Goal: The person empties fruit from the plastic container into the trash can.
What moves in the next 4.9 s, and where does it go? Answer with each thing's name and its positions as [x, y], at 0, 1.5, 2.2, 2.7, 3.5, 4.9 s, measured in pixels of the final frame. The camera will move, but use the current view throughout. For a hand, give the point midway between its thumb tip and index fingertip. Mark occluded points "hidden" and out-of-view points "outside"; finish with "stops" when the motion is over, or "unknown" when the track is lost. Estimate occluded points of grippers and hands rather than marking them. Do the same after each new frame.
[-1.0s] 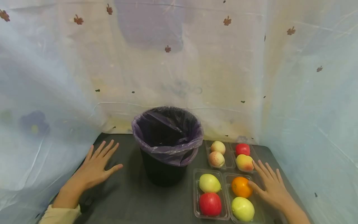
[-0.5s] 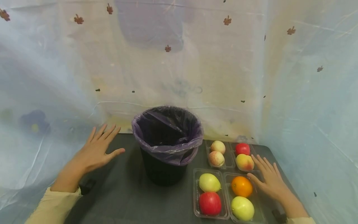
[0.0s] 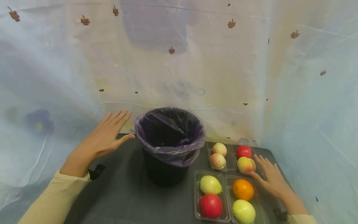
clear plastic container: [246, 160] [246, 160] [246, 160] [246, 161] [244, 153] [231, 124]
red apple: [244, 152] [244, 152] [244, 152] [245, 153] [245, 144] [231, 113]
yellow peach: [246, 166] [246, 166] [246, 166] [244, 166] [242, 155] [227, 128]
left hand: [129, 125] [146, 126] [146, 125] unknown
right hand: [251, 165] [257, 157] [255, 159] [251, 162] [251, 152] [238, 123]

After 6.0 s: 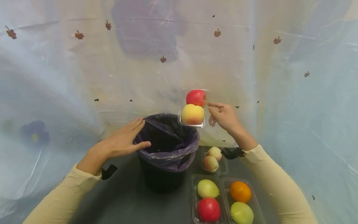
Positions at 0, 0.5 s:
clear plastic container: [195, 108] [182, 113]
red apple: [196, 98] [181, 102]
yellow peach: [193, 114] [179, 120]
right hand: [205, 107] [191, 109]

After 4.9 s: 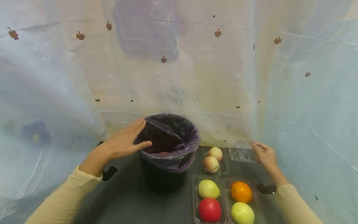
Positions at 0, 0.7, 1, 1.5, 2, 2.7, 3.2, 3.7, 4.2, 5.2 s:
clear plastic container: [242, 148] [247, 160] [249, 161] stops
right hand: [250, 144] [255, 155] [256, 157] [256, 157] [257, 156] [239, 151] [230, 154] [226, 159] [224, 160] [222, 162]

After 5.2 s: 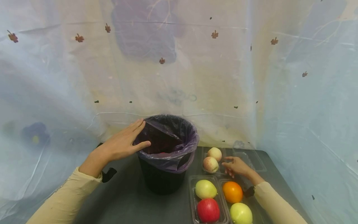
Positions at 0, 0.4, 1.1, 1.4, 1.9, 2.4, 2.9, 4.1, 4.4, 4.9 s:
clear plastic container: [214, 161] [214, 161] [216, 160] [217, 158] [218, 156] [218, 149] [219, 141] [212, 117] [206, 113] [191, 113]
pale pink-blushed peach: [210, 164] [210, 164] [212, 163] [213, 161] [214, 159] [214, 153] [215, 145] [207, 121] [201, 120] [188, 120]
pale cream peach: [214, 154] [214, 154] [216, 153] [217, 151] [218, 148] [219, 141] [220, 133] [213, 109] [208, 106] [195, 106]
right hand: [221, 162] [221, 162] [221, 160] [223, 158] [224, 155] [225, 149] [227, 140] [219, 116] [214, 113] [200, 112]

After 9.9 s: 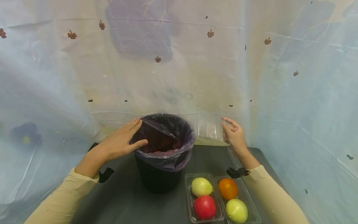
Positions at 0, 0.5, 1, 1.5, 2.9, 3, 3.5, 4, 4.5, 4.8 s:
clear plastic container: [210, 123] [212, 136] [211, 150] [211, 155] [212, 159] stops
right hand: [220, 121] [220, 134] [218, 144] [219, 149] [222, 155] [222, 155] [227, 158] [235, 166] [239, 176] [239, 184]

